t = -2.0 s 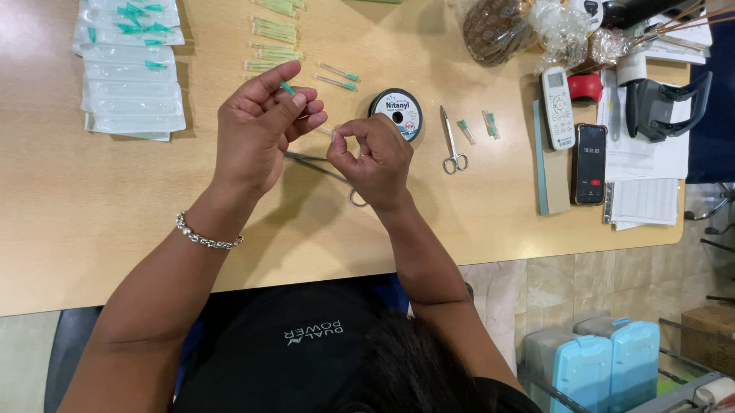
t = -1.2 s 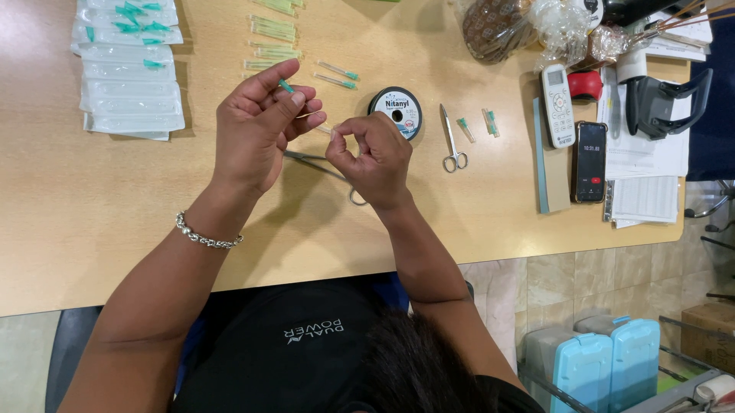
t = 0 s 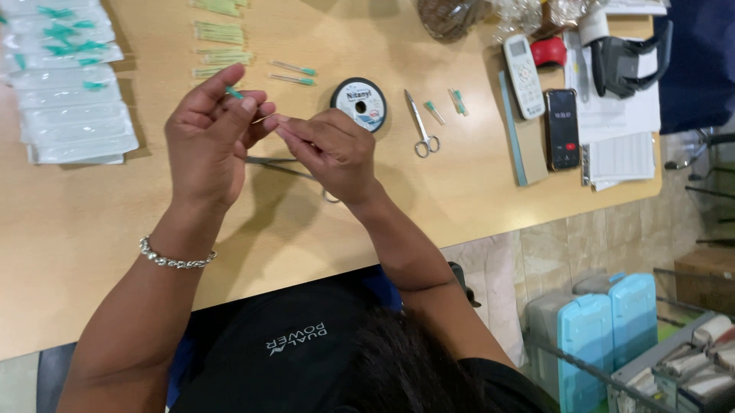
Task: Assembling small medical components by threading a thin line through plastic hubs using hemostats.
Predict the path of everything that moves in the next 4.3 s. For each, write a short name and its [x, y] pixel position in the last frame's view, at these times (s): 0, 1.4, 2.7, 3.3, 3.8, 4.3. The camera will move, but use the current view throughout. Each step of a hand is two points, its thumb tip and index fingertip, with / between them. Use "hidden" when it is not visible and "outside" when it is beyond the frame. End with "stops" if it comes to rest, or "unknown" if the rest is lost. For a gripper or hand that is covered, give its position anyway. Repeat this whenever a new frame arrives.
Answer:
needle with green plastic hub: [234, 94] [219, 88] hidden [295, 127] [300, 138] [305, 136]
thin nylon line: [271, 118] [282, 133] hidden hidden hidden hidden
left hand: [255, 99]/[241, 70] [236, 94]/[210, 63] [303, 143]/[302, 121] [300, 140]/[297, 119] [307, 146]/[307, 130] [308, 148]/[309, 128]
right hand: [283, 127]/[284, 122] [290, 130]/[294, 130] [290, 125]/[293, 106] [445, 59]/[436, 61] [299, 125]/[294, 118] [389, 64]/[387, 64]

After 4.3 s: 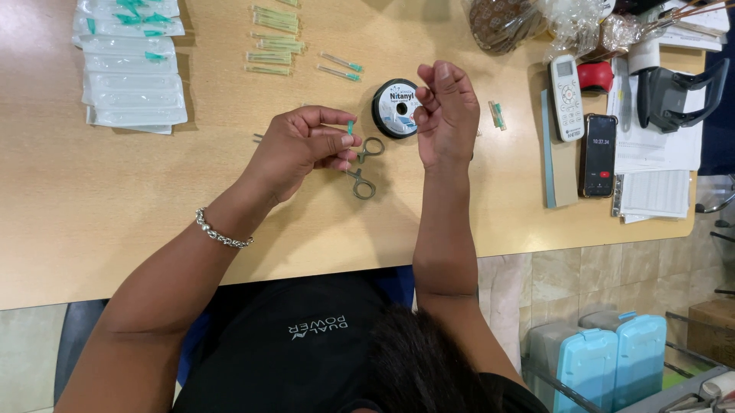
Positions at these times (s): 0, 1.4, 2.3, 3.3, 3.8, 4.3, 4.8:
steel hemostat: [348, 168] [348, 168] [348, 168] [348, 168] [348, 168] [327, 171] [323, 186]
needle with green plastic hub: [350, 128] [353, 129] [353, 130] [341, 117] [290, 76] [286, 78] [274, 63]
left hand: [352, 140]/[354, 121] [355, 139]/[356, 122] [354, 141]/[356, 124] [342, 127]/[344, 113] [293, 82]/[292, 77] [280, 76]/[269, 73] [265, 63]/[257, 63]
right hand: [443, 68]/[439, 68] [355, 111]/[359, 107] [383, 90]/[384, 92] [377, 101]/[376, 85] [412, 94]/[425, 65] [368, 199]/[362, 162] [382, 207]/[375, 188]

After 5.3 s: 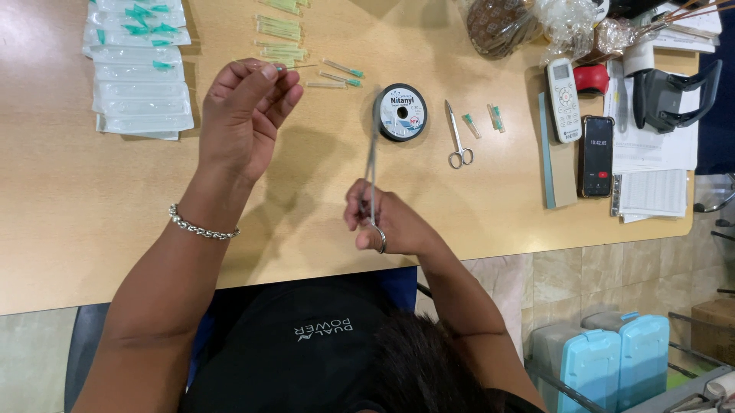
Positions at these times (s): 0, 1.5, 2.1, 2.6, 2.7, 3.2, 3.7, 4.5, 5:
steel hemostat: [373, 172] [324, 148] [324, 147] [323, 147] [323, 148] [324, 148] [328, 148] [326, 150] [344, 160]
needle with green plastic hub: [281, 70] [306, 84] stops
left hand: [274, 69]/[266, 72] [300, 89]/[300, 80] [303, 90]/[306, 87] [304, 90]/[307, 87] [304, 90]/[307, 88] [304, 91]/[307, 86] [303, 89]/[309, 94] [305, 90]/[306, 96] [304, 86]/[311, 87]
right hand: [357, 246]/[355, 212] [308, 204]/[331, 201] [310, 209]/[328, 203] [308, 209]/[328, 205] [309, 211]/[329, 205] [307, 209]/[330, 205] [326, 209]/[341, 213] [309, 206]/[335, 204] [321, 230]/[342, 197]

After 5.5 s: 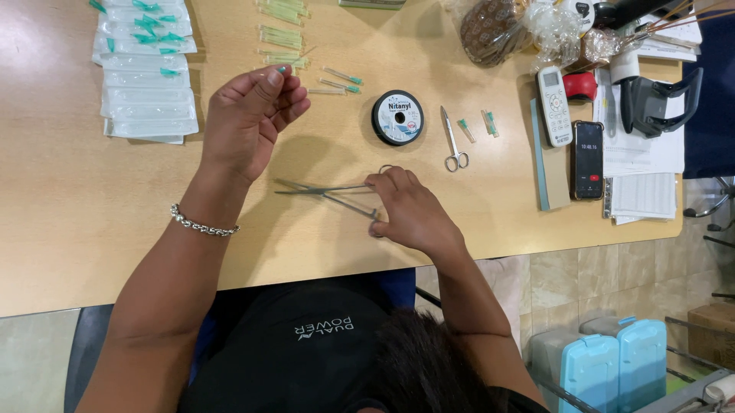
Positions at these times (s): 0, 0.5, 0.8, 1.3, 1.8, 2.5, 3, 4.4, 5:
needle with green plastic hub: [281, 70] [329, 113] [340, 126] [304, 109] [274, 95] hidden hidden hidden hidden
left hand: [278, 75]/[289, 73] [324, 114]/[333, 116] [338, 127]/[343, 131] [121, 15]/[123, 16] [271, 97]/[276, 82] [320, 126]/[316, 125] [319, 130]/[320, 130] [331, 139]/[329, 134] [324, 126]/[322, 125]
right hand: [377, 231]/[369, 183] [348, 141]/[354, 121] [346, 124]/[346, 119] [545, 124]/[577, 102] [421, 82]/[422, 80] [325, 118]/[338, 125] [347, 119]/[350, 113] [341, 117]/[340, 120] [345, 190]/[342, 161]

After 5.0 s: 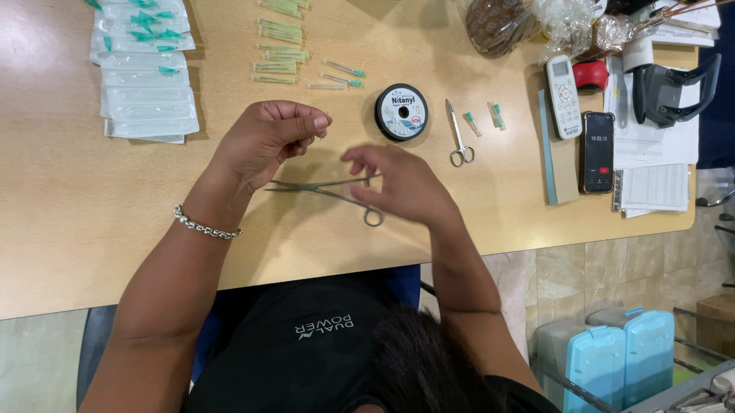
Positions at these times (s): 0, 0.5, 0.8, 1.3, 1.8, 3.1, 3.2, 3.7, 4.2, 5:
steel hemostat: [331, 189] [328, 192] [328, 191] [359, 186] [347, 164] [352, 163] [352, 163] [352, 164] [353, 162] [337, 195]
left hand: [326, 123]/[323, 122] [318, 107]/[315, 109] [311, 101]/[309, 101] [303, 89]/[299, 91] [335, 118]/[331, 116] [337, 135]/[339, 129] [337, 133]/[340, 128] [338, 134]/[339, 128] [340, 135]/[337, 128] [297, 87]/[299, 84]
right hand: [348, 188]/[344, 158] [375, 219]/[366, 176] [377, 218]/[371, 188] [355, 253]/[370, 211] [370, 234]/[323, 220] [400, 210]/[340, 219] [397, 213]/[340, 218] [391, 212]/[344, 221] [373, 206]/[352, 223] [375, 263]/[321, 254]

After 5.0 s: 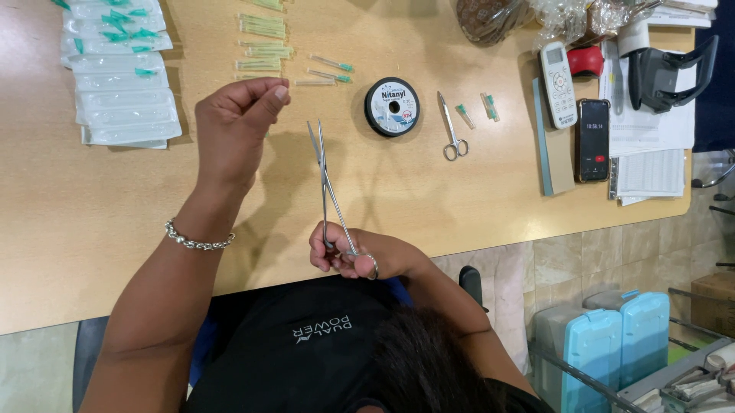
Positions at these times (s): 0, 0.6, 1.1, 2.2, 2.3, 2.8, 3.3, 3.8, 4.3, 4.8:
steel hemostat: [330, 197] [339, 159] [339, 156] [350, 181] stops
left hand: [284, 87]/[286, 83] [323, 126]/[325, 123] [319, 125]/[321, 118] [315, 129]/[316, 118] [317, 133]/[318, 120] [316, 141]/[316, 127] [313, 144]/[315, 128] [315, 143]/[317, 129] [299, 123]/[294, 110] [319, 139]/[317, 130]
right hand: [370, 267]/[316, 257] [399, 208]/[321, 221] [393, 202]/[337, 223] [352, 246]/[365, 226] [355, 243]/[368, 226] [360, 238]/[373, 229] [358, 241]/[374, 234] [354, 239]/[372, 233] [368, 235]/[388, 207] [386, 182]/[382, 161]

